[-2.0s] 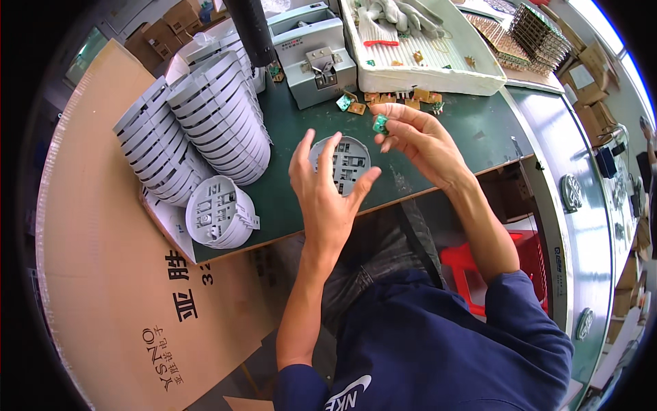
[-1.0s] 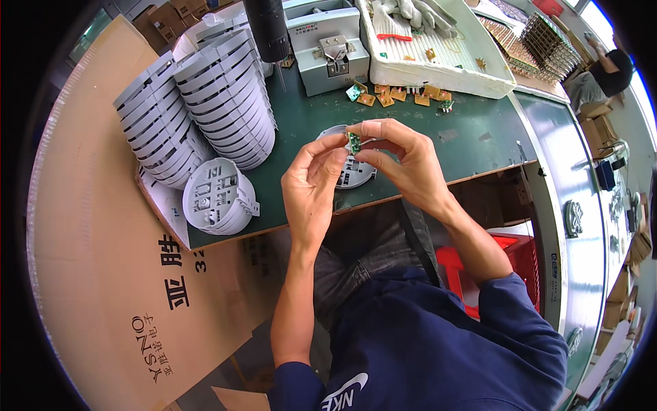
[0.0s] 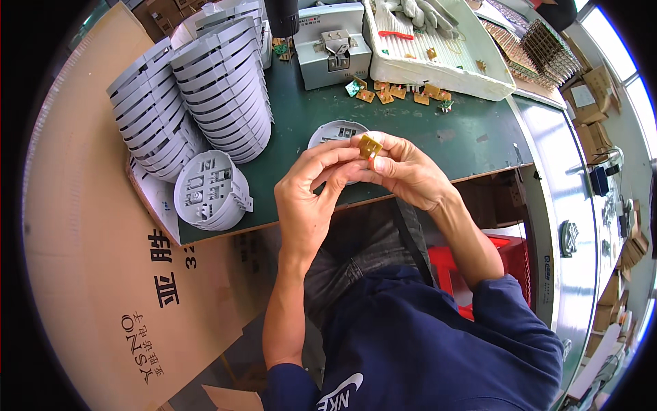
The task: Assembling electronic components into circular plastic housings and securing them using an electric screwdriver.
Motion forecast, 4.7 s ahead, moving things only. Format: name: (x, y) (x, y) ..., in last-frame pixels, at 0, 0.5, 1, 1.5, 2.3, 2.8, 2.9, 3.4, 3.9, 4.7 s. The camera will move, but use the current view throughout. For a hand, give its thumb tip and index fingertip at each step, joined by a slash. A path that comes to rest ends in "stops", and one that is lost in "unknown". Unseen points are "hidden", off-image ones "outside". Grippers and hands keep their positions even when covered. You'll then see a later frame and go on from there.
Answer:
small green and brown circuit board: (370, 147) (365, 151) (350, 128) (346, 127) (344, 128) (343, 129) (343, 129) (343, 127) (347, 131) (355, 141)
left hand: (357, 166)/(354, 150) (356, 167)/(351, 150) (374, 179)/(333, 125) (376, 171)/(334, 132) (373, 170)/(335, 132) (374, 170)/(333, 132) (374, 170)/(333, 132) (369, 171)/(329, 125) (365, 177)/(320, 115) (351, 155)/(343, 140)
right hand: (374, 160)/(348, 143) (371, 168)/(347, 147) (357, 138)/(352, 118) (356, 135)/(353, 117) (358, 135)/(359, 124) (357, 134)/(358, 122) (356, 135)/(357, 123) (359, 132)/(355, 120) (360, 127)/(340, 125) (360, 159)/(346, 126)

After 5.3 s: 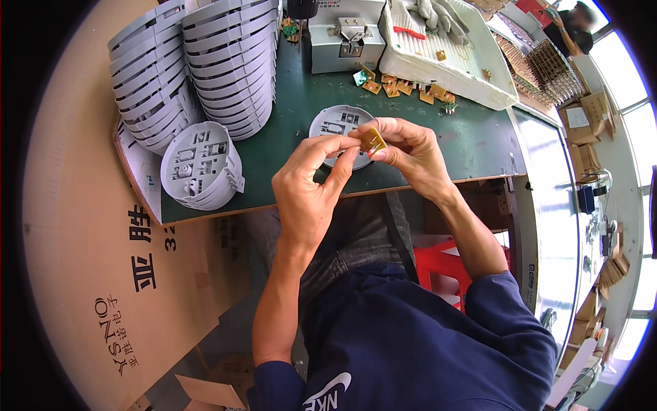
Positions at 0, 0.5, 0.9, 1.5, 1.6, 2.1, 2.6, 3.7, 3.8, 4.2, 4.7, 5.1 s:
small green and brown circuit board: (374, 141) (366, 142) (362, 147) (353, 113) (352, 113) (349, 113) (348, 114) (347, 115) (348, 117) stops
black electric screwdriver: (302, 7) (302, 7) (302, 7) (302, 7) hidden hidden hidden hidden hidden hidden hidden outside
left hand: (353, 151)/(350, 140) (354, 154)/(349, 140) (352, 158)/(345, 143) (372, 164)/(331, 108) (371, 162)/(332, 108) (371, 161)/(338, 115) (369, 162)/(339, 114) (368, 163)/(329, 111) (367, 164)/(333, 113) (365, 165)/(337, 120) (371, 163)/(337, 118) (373, 163)/(339, 118)
right hand: (369, 157)/(358, 128) (366, 159)/(350, 131) (361, 164)/(346, 138) (361, 120)/(359, 103) (360, 122)/(357, 105) (361, 121)/(357, 106) (359, 123)/(358, 110) (363, 116)/(342, 103) (367, 118)/(348, 106) (363, 121)/(355, 106) (380, 138)/(360, 121) outside

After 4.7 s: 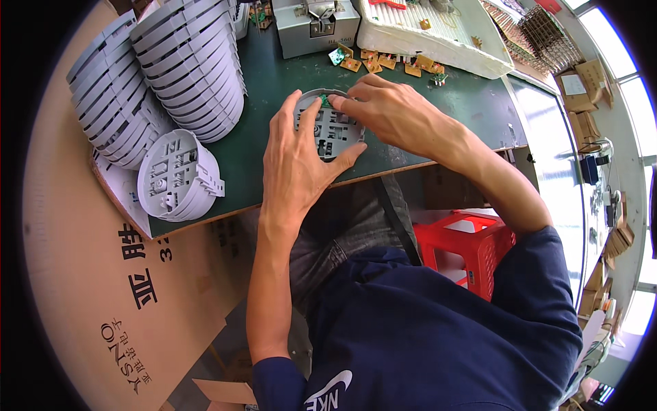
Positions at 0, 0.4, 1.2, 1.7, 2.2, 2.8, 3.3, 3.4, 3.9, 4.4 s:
black electric screwdriver: hidden outside outside (349, 10) (348, 14) (328, 19) (331, 25) (325, 24) (320, 21) outside

